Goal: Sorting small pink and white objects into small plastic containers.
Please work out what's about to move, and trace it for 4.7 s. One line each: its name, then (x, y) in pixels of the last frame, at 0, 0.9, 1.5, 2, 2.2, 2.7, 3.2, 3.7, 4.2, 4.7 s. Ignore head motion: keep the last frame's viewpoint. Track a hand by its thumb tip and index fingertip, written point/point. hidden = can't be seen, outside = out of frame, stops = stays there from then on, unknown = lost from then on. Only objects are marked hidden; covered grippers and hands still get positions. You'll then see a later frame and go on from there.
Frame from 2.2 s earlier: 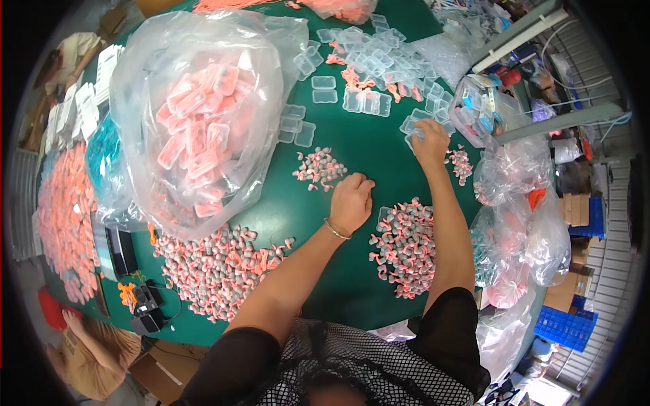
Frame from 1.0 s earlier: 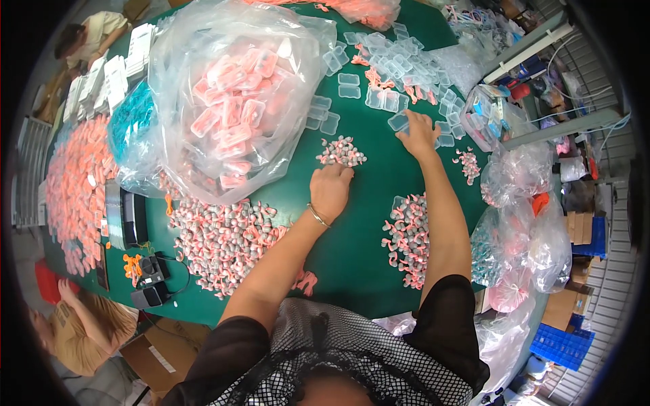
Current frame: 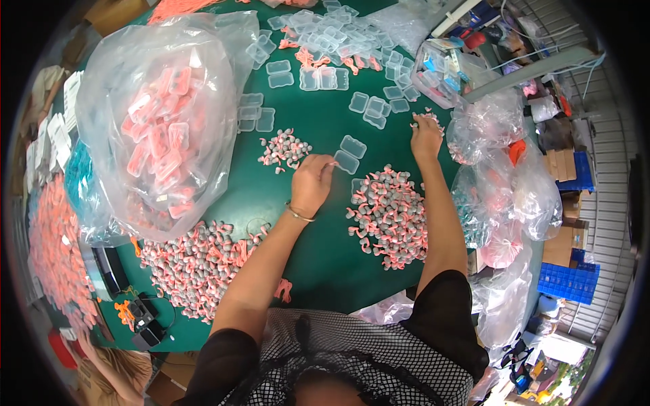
clear hinged plastic case: (349, 154) (344, 156) (343, 158) (340, 155) (341, 156) (341, 156) (339, 165) (335, 139) (186, 67) hidden
bundled pink cord: (350, 65) (350, 65) (354, 67) (345, 150) (341, 161) (341, 162) hidden hidden hidden hidden
left hand: (329, 166)/(331, 162) (338, 174)/(337, 161) (342, 179)/(338, 158) (340, 177)/(335, 158) (340, 177)/(335, 157) (339, 176)/(332, 156) (339, 171)/(335, 154) (340, 164)/(334, 161) (333, 172)/(334, 162) (330, 170)/(333, 164)
right hand: (416, 125)/(414, 120) (346, 169)/(347, 168) (355, 75)/(359, 69) (357, 151)/(355, 146) (353, 165)/(351, 160) (355, 149)/(351, 138) (347, 166)/(343, 156) (342, 145)/(337, 134) (213, 91)/(201, 79) (375, 110)/(364, 102)

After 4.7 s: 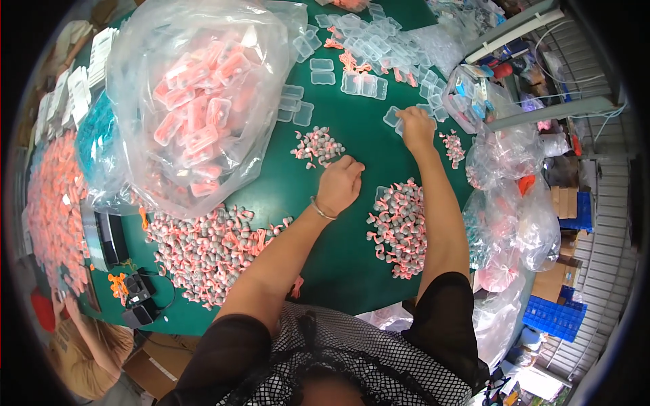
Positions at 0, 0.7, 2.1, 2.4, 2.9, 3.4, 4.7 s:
clear hinged plastic case: (404, 126) (377, 158) stops
bundled pink cord: hidden (413, 79) (413, 79) (413, 79) (413, 79) (408, 80) (402, 108)
left hand: (359, 174)/(363, 168) (339, 175)/(341, 168) (373, 174)/(372, 170) (374, 177)/(373, 167) stops
right hand: (406, 124)/(398, 115) (383, 159)/(387, 163) (397, 172)/(396, 168) (387, 175)/(382, 170) (402, 102)/(403, 96) (401, 83)/(414, 79) (403, 112)/(405, 106)

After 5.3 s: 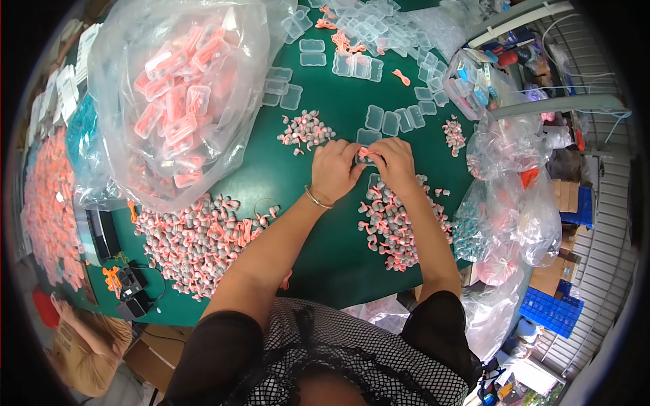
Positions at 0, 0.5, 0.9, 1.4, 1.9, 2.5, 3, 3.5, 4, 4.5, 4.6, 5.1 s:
clear hinged plastic case: (382, 121) (382, 121) (382, 121) (382, 121) (382, 121) (364, 135) (365, 145) (368, 144) (368, 144) (368, 144) (369, 145) (360, 140)
pink and grey earplug: hidden hidden hidden hidden hidden hidden hidden (344, 163) (360, 155) (362, 154) hidden hidden
left hand: (363, 165)/(360, 148) (362, 164)/(360, 147) (363, 166)/(362, 147) (363, 161)/(359, 154) (212, 53)/(200, 45) (305, 143)/(309, 134) (294, 153)/(296, 150) (341, 163)/(342, 161) (358, 155)/(359, 151) (362, 156)/(359, 152) (362, 157)/(359, 153) (356, 161)/(354, 155)
right hand: (371, 154)/(373, 149) (382, 141)/(381, 130) (382, 145)/(379, 132) (371, 167)/(369, 153) (387, 143)/(388, 132) (375, 135)/(372, 126) (371, 147)/(368, 139) (442, 129)/(445, 123) (438, 128)/(439, 125) (374, 155)/(375, 151) (371, 154)/(373, 150) (394, 94)/(397, 81)

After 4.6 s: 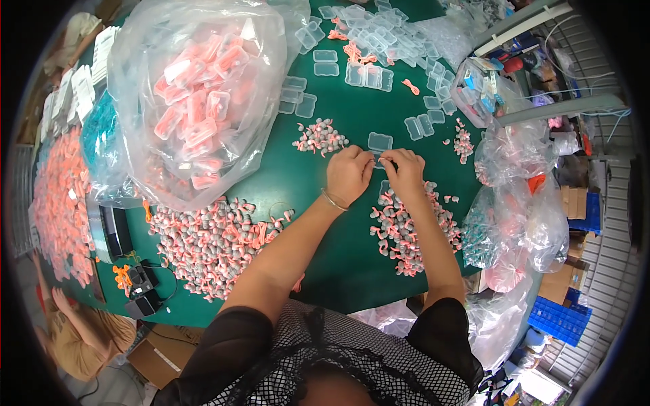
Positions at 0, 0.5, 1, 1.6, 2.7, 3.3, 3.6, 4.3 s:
clear hinged plastic case: (380, 151) (371, 146) (382, 151) (377, 148) (376, 145) (379, 157) (378, 157) (371, 175)
bundled pink cord: (410, 87) (401, 82) (410, 105) (375, 153) (378, 153) (378, 160) (377, 161) (371, 179)
left hand: (373, 164)/(370, 159) (367, 168)/(365, 162) (379, 169)/(377, 164) (371, 167)/(371, 157) (369, 165)/(370, 150) (372, 172)/(378, 142) (372, 172)/(374, 142) (366, 178)/(363, 157)
right hand: (382, 161)/(383, 157) (403, 103)/(405, 90) (414, 107)/(414, 104) (383, 156)/(380, 151) (391, 141)/(388, 124) (393, 155)/(392, 148) (394, 171)/(389, 155) (386, 178)/(387, 155)

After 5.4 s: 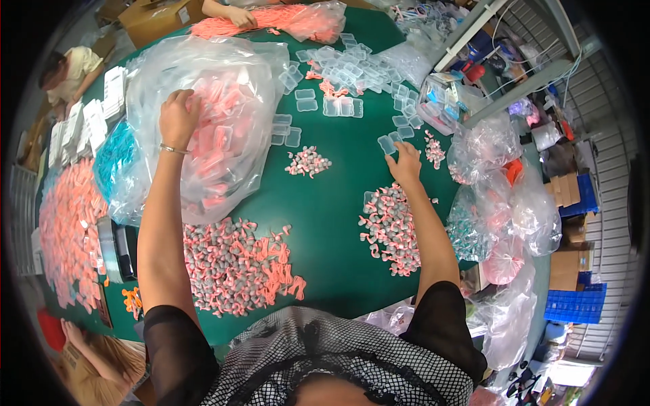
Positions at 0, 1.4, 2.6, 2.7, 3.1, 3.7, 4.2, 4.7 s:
clear hinged plastic case: (390, 142) (360, 169) (362, 170) (362, 169) (361, 170) stops
stack of clear plastic cases: (343, 107) (343, 107) (343, 107) (343, 107) (353, 128) stops
bundled pink cord: hidden (343, 92) (343, 92) (341, 92) (348, 109) (360, 158) (359, 173) (354, 175)
pink and grey earplug: hidden (320, 186) (361, 180) (361, 181) (360, 182) (358, 181) hidden hidden
left hand: (195, 99)/(191, 93) (319, 185)/(320, 183) (358, 187)/(358, 170) (357, 187)/(358, 171) (357, 189)/(357, 173) (356, 186)/(355, 170) (356, 188)/(354, 168) (353, 185)/(350, 160)
right hand: (387, 157)/(395, 143) (408, 158)/(408, 154) (361, 114)/(361, 109) (352, 102)/(353, 93) (357, 116)/(355, 107) (367, 161)/(367, 160) (365, 167)/(364, 159) (369, 175)/(366, 167)

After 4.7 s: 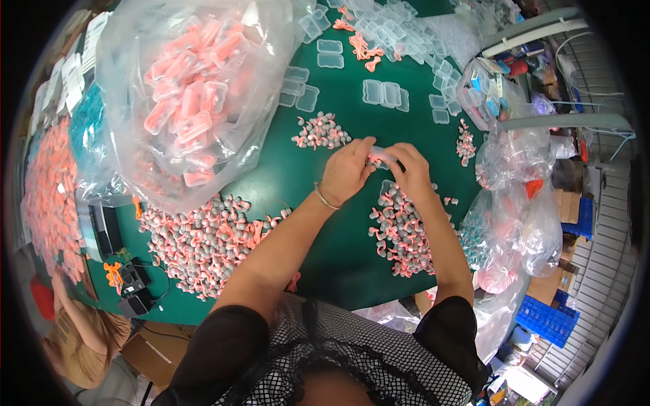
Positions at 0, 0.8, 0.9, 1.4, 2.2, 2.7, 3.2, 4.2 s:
clear hinged plastic case: (380, 157) (355, 150) (322, 111) hidden hidden hidden hidden hidden
clear hinged plastic case: (400, 99) (400, 99) (400, 99) (396, 99) (375, 144) stops
pink and grey earplug: hidden hidden hidden hidden hidden hidden (458, 138) (391, 154)
left hand: (370, 167)/(373, 138) (351, 153)/(345, 144) (313, 120)/(305, 107) (180, 66)/(177, 51) (342, 138)/(341, 134) (335, 136)/(342, 130) (356, 159)/(358, 153) (365, 156)/(368, 151)
right hand: (390, 159)/(390, 150) (360, 160)/(358, 141) (378, 126)/(381, 106) (394, 107)/(393, 98) (393, 146)/(384, 142) (397, 149)/(389, 141) (453, 142)/(454, 135) (395, 155)/(394, 147)

